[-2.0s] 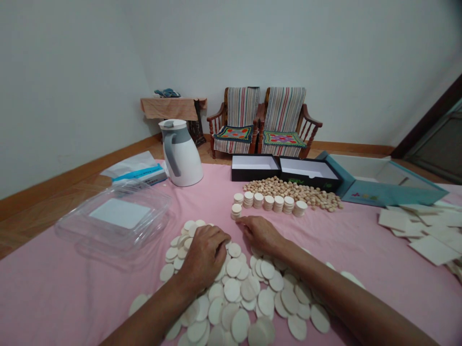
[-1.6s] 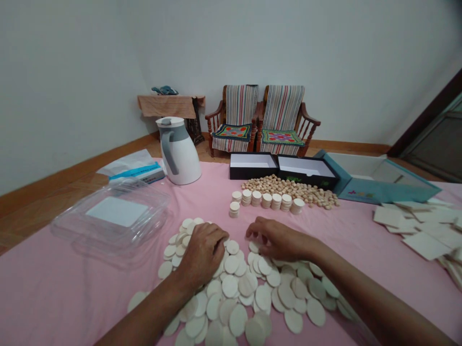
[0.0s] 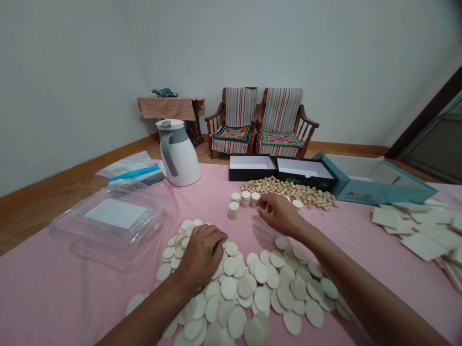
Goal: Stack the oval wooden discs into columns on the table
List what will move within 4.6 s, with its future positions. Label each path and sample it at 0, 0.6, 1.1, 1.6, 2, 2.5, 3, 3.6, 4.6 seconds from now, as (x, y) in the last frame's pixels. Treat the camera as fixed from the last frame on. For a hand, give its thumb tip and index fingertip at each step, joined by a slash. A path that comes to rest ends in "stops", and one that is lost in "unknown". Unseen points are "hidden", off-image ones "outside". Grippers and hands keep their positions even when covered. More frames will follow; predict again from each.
oval wooden disc: (282, 242) (277, 243) (274, 243) (265, 237) (255, 221) (246, 216) stops
oval wooden disc: hidden hidden hidden hidden hidden hidden (264, 255) (265, 230) (249, 214)
right hand: (262, 210)/(259, 210) (276, 233)/(270, 232) (281, 248)/(274, 242) (267, 242)/(261, 234) (260, 227)/(254, 221) (261, 222)/(253, 220) (273, 260)/(261, 256) (271, 235)/(259, 228) (251, 218)/(249, 213)

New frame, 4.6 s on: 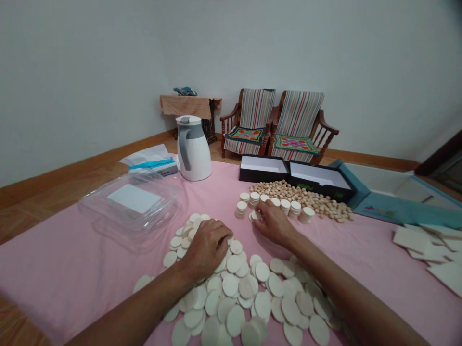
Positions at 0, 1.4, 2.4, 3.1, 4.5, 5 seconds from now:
oval wooden disc: (262, 271) (262, 267) (257, 212) (256, 214) (257, 211) (260, 212)
left hand: (225, 240)/(234, 240) (226, 239)/(235, 239) (225, 239)/(234, 239) (225, 239)/(234, 240) (226, 253)/(234, 252) unknown
right hand: (258, 218)/(256, 213) (270, 280)/(262, 266) (261, 218)/(254, 210) (257, 218)/(255, 210) (265, 210)/(261, 211) (277, 224)/(273, 225)

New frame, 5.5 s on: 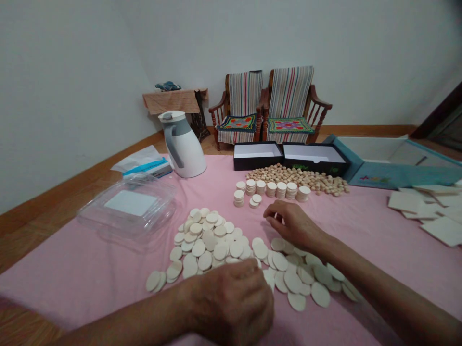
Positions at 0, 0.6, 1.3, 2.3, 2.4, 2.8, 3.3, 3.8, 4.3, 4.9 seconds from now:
oval wooden disc: hidden (262, 252) (270, 224) (258, 196) (257, 197) stops
left hand: (259, 326)/(266, 319) (237, 220)/(236, 225) (236, 222)/(236, 228) (236, 223)/(236, 229) (236, 223)/(236, 229) (235, 224)/(236, 230) (234, 222)/(238, 221) (228, 240)/(235, 239) stops
right hand: (272, 220)/(266, 221) (268, 260)/(255, 252) (273, 231)/(267, 222) (263, 200)/(257, 194) (262, 201)/(257, 196) (259, 203)/(257, 197) (261, 244)/(256, 241) (226, 334)/(233, 294) (240, 287)/(238, 268) (257, 236)/(258, 247)

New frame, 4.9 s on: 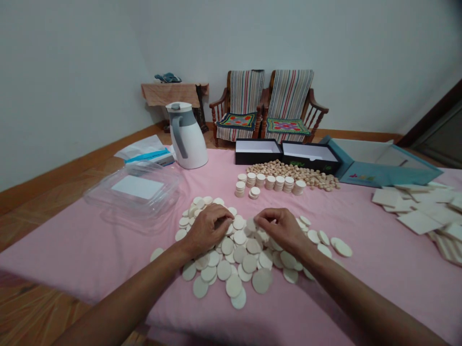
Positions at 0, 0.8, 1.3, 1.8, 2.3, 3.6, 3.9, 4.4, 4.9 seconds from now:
oval wooden disc: (252, 224) (257, 219) (254, 219) (254, 220) (255, 221) (255, 187) (254, 188) stops
left hand: (232, 220)/(235, 222) (234, 219)/(237, 220) (252, 217)/(248, 221) (251, 217)/(248, 222) (252, 218)/(248, 223) (241, 213)/(242, 218) stops
right hand: (257, 220)/(257, 229) (259, 214)/(263, 228) (259, 220)/(256, 223) (263, 225)/(256, 227) (265, 224)/(258, 226) (255, 192)/(256, 188) (254, 194)/(254, 189) stops

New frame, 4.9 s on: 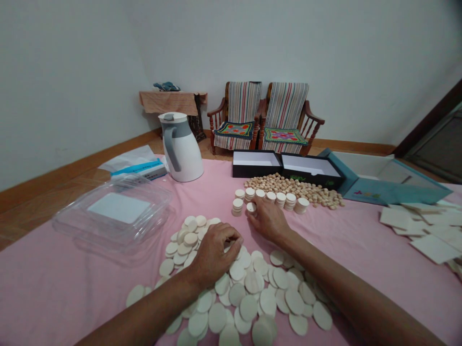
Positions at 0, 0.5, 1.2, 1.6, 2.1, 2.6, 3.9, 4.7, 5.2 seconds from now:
oval wooden disc: hidden hidden (277, 258) (277, 258) (279, 257) (261, 214) (251, 206) hidden hidden
oval wooden disc: hidden hidden hidden hidden hidden hidden (264, 240) (255, 204) (251, 204)
right hand: (252, 212)/(252, 206) (249, 211)/(246, 204) (266, 216)/(260, 204) (264, 218)/(256, 207) (290, 261)/(272, 254) (264, 220)/(264, 214) (274, 236)/(265, 237) (259, 211)/(256, 206) (260, 209)/(256, 204)

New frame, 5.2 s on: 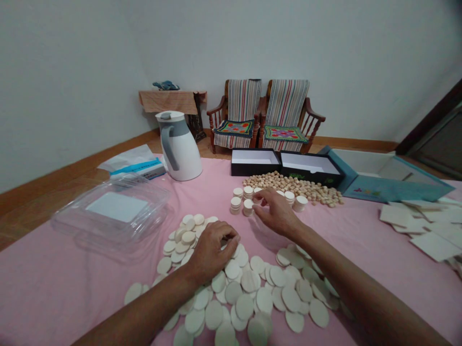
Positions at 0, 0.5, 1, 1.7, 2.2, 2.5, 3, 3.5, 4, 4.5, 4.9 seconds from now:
oval wooden disc: (257, 263) (258, 263) (252, 200) stops
oval wooden disc: hidden hidden hidden hidden (284, 255) (284, 255) (279, 247) (268, 217) (263, 213) stops
left hand: (237, 239)/(237, 245) (237, 237)/(238, 245) (236, 238)/(237, 245) (237, 239)/(237, 246) (236, 239)/(237, 244) (236, 238)/(237, 245) (236, 237)/(237, 245) (238, 241)/(239, 247) (239, 242)/(240, 248) (234, 233)/(238, 233) (227, 229)/(232, 218)
right hand: (257, 207)/(254, 203) (267, 276)/(252, 264) (253, 206)/(249, 201) (246, 207)/(247, 201) (286, 263)/(273, 256) (287, 263)/(274, 257) (287, 253)/(276, 246) (271, 221)/(265, 214) (265, 219)/(262, 214) (262, 218)/(261, 220) (238, 262)/(227, 250)

